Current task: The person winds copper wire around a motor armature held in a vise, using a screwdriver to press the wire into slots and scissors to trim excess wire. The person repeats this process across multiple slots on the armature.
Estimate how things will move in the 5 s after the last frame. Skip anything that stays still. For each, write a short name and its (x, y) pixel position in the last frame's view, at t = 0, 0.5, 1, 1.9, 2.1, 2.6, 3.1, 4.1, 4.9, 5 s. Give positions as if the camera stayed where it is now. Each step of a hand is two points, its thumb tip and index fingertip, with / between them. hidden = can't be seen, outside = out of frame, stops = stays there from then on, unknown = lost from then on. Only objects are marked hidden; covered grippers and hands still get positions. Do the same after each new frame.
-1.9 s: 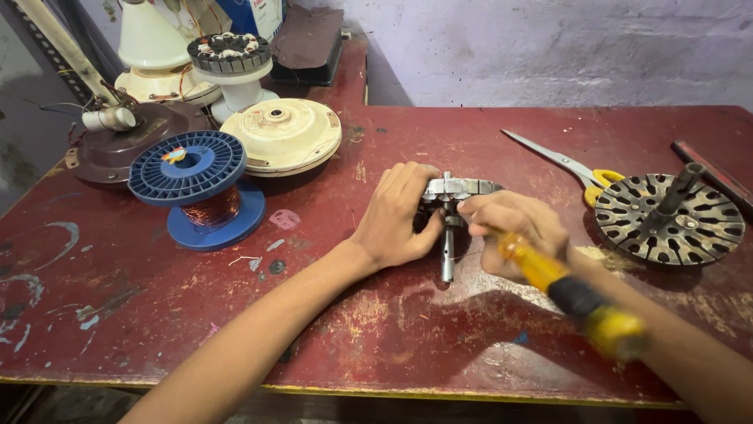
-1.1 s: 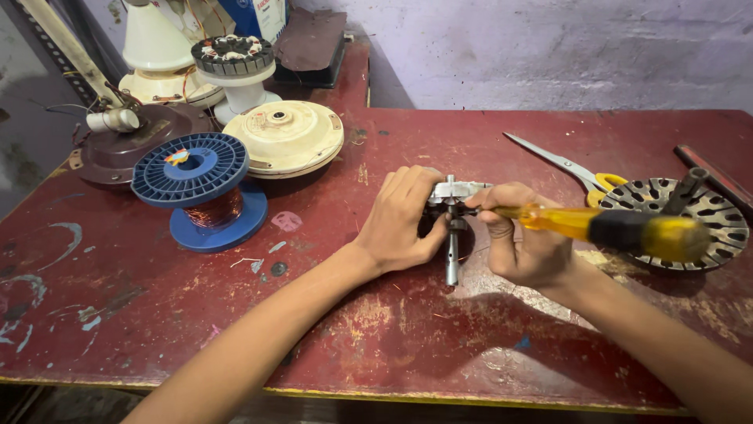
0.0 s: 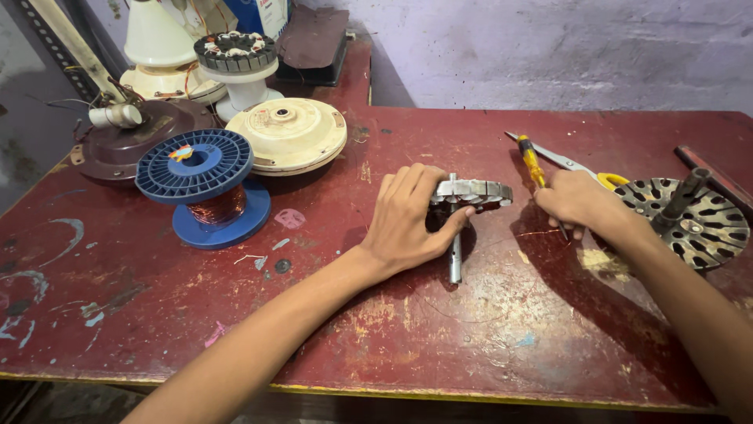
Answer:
yellow and black screwdriver: (540, 180) (533, 186) (497, 155) stops
thin copper wire strand: hidden hidden (528, 297) (530, 290) (533, 289) (533, 289) (537, 278) stops
right hand: (545, 195)/(560, 217) (547, 192)/(568, 201) (479, 209)/(482, 185) (475, 203)/(481, 184) (475, 201)/(481, 182) (475, 200)/(481, 181) (477, 203)/(478, 177) (478, 206)/(468, 180) stops

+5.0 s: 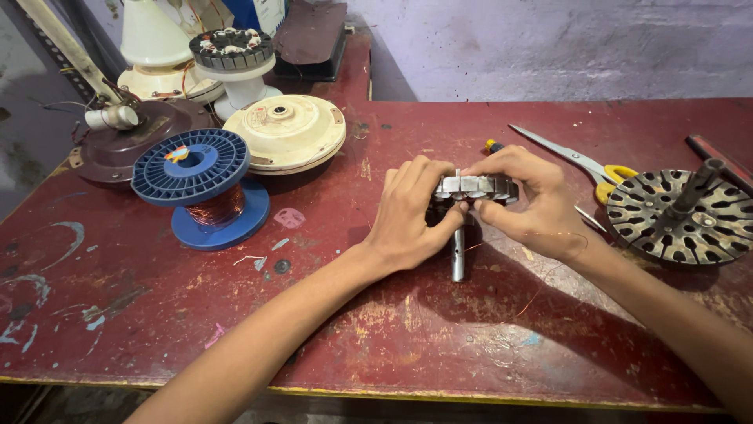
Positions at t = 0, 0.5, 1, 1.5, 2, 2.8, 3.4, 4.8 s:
thin copper wire strand: (545, 273) (549, 237) (500, 210) (533, 155) (508, 149) (474, 218) (443, 254) (443, 263)
left hand: (462, 210)/(453, 172) (447, 215)/(450, 176) (458, 203)/(453, 175) (461, 210)/(453, 173) (464, 207)/(454, 174) (465, 214)/(480, 165) (439, 212)/(464, 173) (467, 207)/(466, 173)
right hand: (478, 207)/(471, 177) (485, 211)/(488, 180) (504, 207)/(496, 237) (554, 151)/(541, 165) (535, 131)/(499, 132) (481, 207)/(497, 220) (441, 262)/(465, 265) (439, 295)/(466, 301)

